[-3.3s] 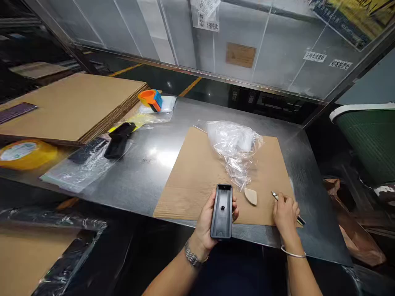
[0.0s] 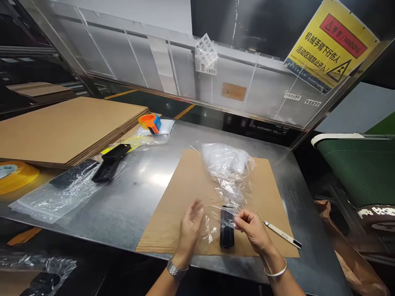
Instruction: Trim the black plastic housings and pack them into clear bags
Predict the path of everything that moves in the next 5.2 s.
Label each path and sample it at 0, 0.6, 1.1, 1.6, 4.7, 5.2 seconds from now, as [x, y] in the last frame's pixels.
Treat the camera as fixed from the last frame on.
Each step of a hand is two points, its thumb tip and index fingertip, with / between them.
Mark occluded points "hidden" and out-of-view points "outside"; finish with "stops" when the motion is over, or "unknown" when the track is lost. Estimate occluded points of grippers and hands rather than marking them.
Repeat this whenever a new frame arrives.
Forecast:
black plastic housing: [227, 227] [227, 227] [228, 230] [224, 253] outside hidden
black plastic housing: hidden hidden hidden hidden [389, 164] outside
small clear plastic bag: [217, 222] [213, 227] [208, 210] [215, 215] outside hidden
left hand: [205, 210]/[208, 206] [208, 233]/[211, 231] [201, 220]/[204, 221] [208, 233]/[212, 230] unknown
right hand: [234, 218]/[235, 226] [220, 233]/[225, 241] [233, 236]/[232, 242] [230, 254]/[234, 269] outside outside

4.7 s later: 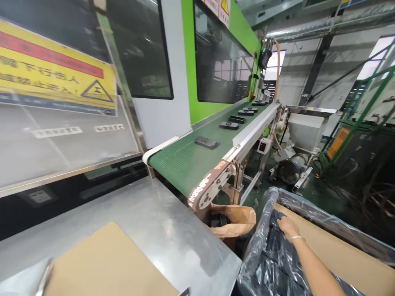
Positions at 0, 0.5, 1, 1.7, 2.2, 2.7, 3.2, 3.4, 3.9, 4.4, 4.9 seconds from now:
black plastic housing: [207, 142] [211, 143] [119, 278] outside hidden outside outside outside outside outside outside
right hand: [278, 213]/[281, 212] [211, 138]/[212, 133] outside unknown

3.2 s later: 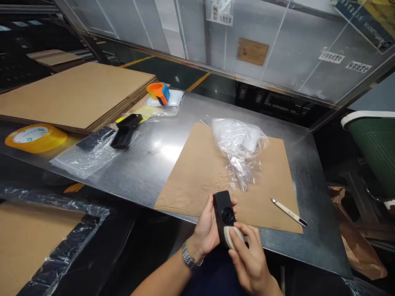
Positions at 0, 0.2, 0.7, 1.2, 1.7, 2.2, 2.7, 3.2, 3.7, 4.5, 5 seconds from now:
black plastic housing: [225, 219] [231, 228] [238, 248] [225, 226] [221, 222] [226, 265] [225, 282] [225, 283] [230, 275] [215, 215] [212, 216]
cream utility knife: [289, 212] [289, 212] [289, 212] [289, 212] [289, 212] [289, 212] [289, 212] [289, 212] [289, 212] [255, 246] [258, 258]
beige wedge sponge: [233, 237] [232, 236] [244, 220] [240, 251] [246, 229] [256, 202] stops
left hand: [216, 194]/[234, 202] [227, 205]/[240, 205] [235, 215]/[236, 208] [220, 201]/[225, 198] [206, 192]/[222, 192] [221, 214]/[244, 254] [225, 226]/[245, 286] [227, 227]/[244, 285] [227, 231]/[252, 268] [203, 191]/[222, 189] [194, 193]/[215, 190]
right hand: [238, 254]/[232, 234] [235, 249]/[229, 231] [247, 230]/[248, 211] [245, 265]/[234, 245] [248, 235]/[247, 216] [243, 229]/[236, 223] [242, 254]/[237, 251] [244, 254]/[241, 256] [258, 232]/[254, 238] [254, 246]/[246, 236] [243, 254]/[236, 242]

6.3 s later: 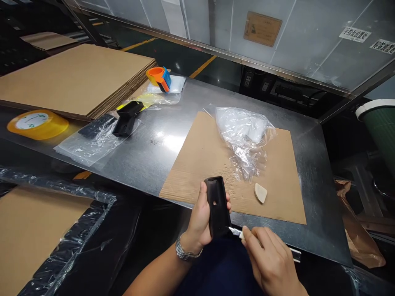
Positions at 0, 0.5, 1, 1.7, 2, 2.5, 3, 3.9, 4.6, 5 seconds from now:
cream utility knife: [264, 244] [263, 243] [262, 249] [265, 253] [257, 254] [244, 258] [248, 252] [259, 248] stops
left hand: [206, 182]/[225, 183] [210, 183]/[230, 186] [210, 183]/[232, 187] [213, 185]/[233, 189] [204, 184]/[228, 182] [207, 183]/[229, 183] [208, 182]/[230, 182] [201, 184]/[221, 181] [197, 186]/[220, 180] [197, 186]/[220, 181]
right hand: [250, 240]/[242, 230] [254, 235]/[247, 235] [245, 238]/[249, 251] [246, 239]/[251, 254] [247, 239]/[243, 252] [237, 250]/[232, 251] [239, 240]/[236, 239] [246, 243]/[241, 224] stops

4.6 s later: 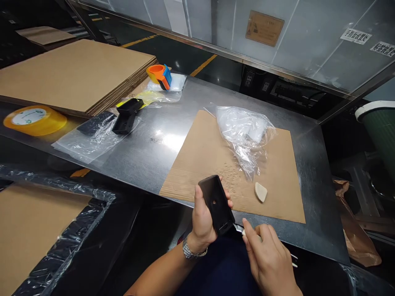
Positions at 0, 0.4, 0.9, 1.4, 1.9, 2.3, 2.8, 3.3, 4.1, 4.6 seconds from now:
black plastic housing: [217, 205] [217, 205] [218, 207] [218, 204] [223, 207] [223, 204] [222, 203] [214, 204] [210, 206] [204, 206]
cream utility knife: [264, 245] [263, 245] [266, 244] [260, 239] [250, 251] [261, 249] [255, 239] [251, 248] [251, 248] [248, 247]
left hand: [198, 184]/[221, 179] [198, 184]/[221, 179] [200, 188]/[222, 180] [204, 182]/[224, 180] [211, 183]/[231, 183] [213, 182]/[230, 183] [211, 182]/[228, 183] [192, 189]/[216, 178] [188, 205]/[213, 183] [175, 204]/[202, 184]
right hand: [246, 238]/[243, 220] [247, 239]/[242, 221] [249, 237]/[244, 221] [252, 234]/[244, 217] [241, 242]/[234, 231] [250, 235]/[248, 245] [254, 234]/[246, 238] [239, 236]/[242, 250] [238, 235]/[241, 249] [238, 231]/[229, 241]

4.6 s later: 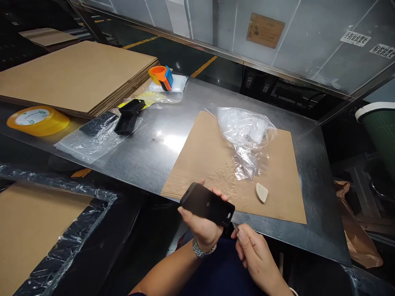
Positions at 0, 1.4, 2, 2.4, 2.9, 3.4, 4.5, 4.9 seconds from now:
black plastic housing: [207, 206] [205, 205] [230, 190] [239, 196] [241, 197] [243, 199] [251, 206] [260, 214]
cream utility knife: [251, 247] [248, 247] [269, 233] [262, 250] [283, 245] [287, 228] [288, 196] [300, 203]
left hand: [179, 204]/[205, 184] [172, 218]/[200, 186] [216, 172]/[232, 169] [225, 174]/[241, 175] [229, 175]/[245, 177] [231, 176]/[247, 178] [245, 183]/[264, 189] [265, 206]/[267, 190]
right hand: [241, 231]/[231, 241] [246, 248]/[237, 223] [255, 224]/[252, 209] [244, 231]/[239, 223] [262, 232]/[256, 237] [265, 219]/[262, 213] [282, 197]/[280, 189] [265, 194]/[265, 182]

